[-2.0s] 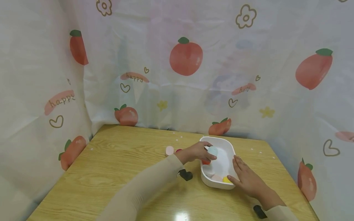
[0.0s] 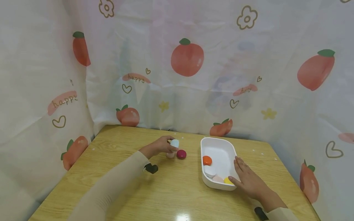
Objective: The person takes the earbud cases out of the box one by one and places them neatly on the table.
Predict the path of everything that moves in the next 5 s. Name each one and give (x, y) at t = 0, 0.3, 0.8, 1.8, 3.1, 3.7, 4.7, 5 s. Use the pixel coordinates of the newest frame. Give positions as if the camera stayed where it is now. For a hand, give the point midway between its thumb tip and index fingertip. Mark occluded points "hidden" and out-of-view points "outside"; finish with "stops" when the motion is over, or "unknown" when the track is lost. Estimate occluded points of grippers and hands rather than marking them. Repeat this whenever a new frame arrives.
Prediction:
light blue earbud case: (174, 144) (169, 143) (162, 145) (160, 149) stops
left hand: (183, 145) (178, 144) (171, 146) (168, 149) (169, 152) (169, 140) (205, 143) (219, 147)

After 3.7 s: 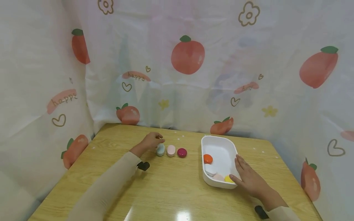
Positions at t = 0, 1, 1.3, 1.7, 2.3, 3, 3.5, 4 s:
orange earbud case: (208, 159) (208, 159) (208, 159) (208, 159) (208, 159) (212, 162) (215, 164) hidden
left hand: (170, 138) (206, 141) (220, 145) (228, 151) (228, 155) (227, 159) (223, 162) unknown

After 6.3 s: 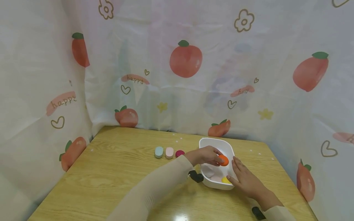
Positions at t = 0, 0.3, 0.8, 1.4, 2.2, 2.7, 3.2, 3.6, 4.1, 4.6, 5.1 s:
orange earbud case: (223, 160) (219, 156) (211, 153) (199, 151) (181, 148) (173, 147) (163, 144) (153, 142) (147, 146) (147, 150) (148, 151)
left hand: (229, 160) (226, 157) (218, 153) (207, 151) (188, 147) (180, 147) (170, 143) (160, 140) (155, 143) (154, 149) (155, 150)

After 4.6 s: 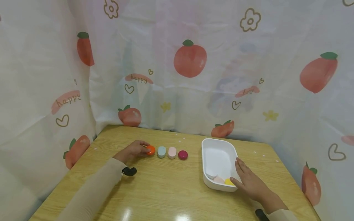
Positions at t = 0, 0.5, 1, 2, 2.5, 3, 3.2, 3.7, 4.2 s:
left hand: (157, 148) (157, 150) (157, 149) (157, 146) (161, 140) (169, 139) (174, 139) (190, 143) (207, 149)

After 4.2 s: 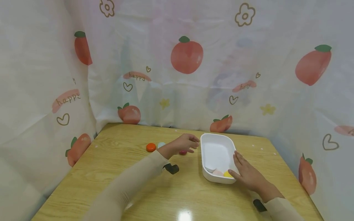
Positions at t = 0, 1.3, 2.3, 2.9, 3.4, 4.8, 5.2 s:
white earbud case: (210, 166) (210, 166) (210, 166) (212, 170) (219, 165) (217, 151) (212, 149)
left hand: (205, 143) (230, 157) (223, 162) (224, 165) (225, 163) (224, 150) (219, 148)

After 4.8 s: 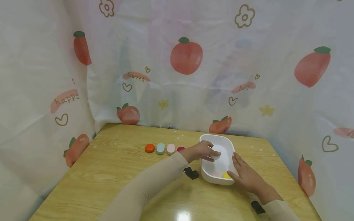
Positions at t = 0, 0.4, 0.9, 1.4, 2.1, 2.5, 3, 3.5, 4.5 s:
white earbud case: (216, 152) (211, 150) (204, 149) (196, 151) (188, 159) (185, 162) (182, 164) stops
left hand: (223, 151) (218, 149) (212, 148) (205, 151) (197, 159) (193, 161) (191, 163) stops

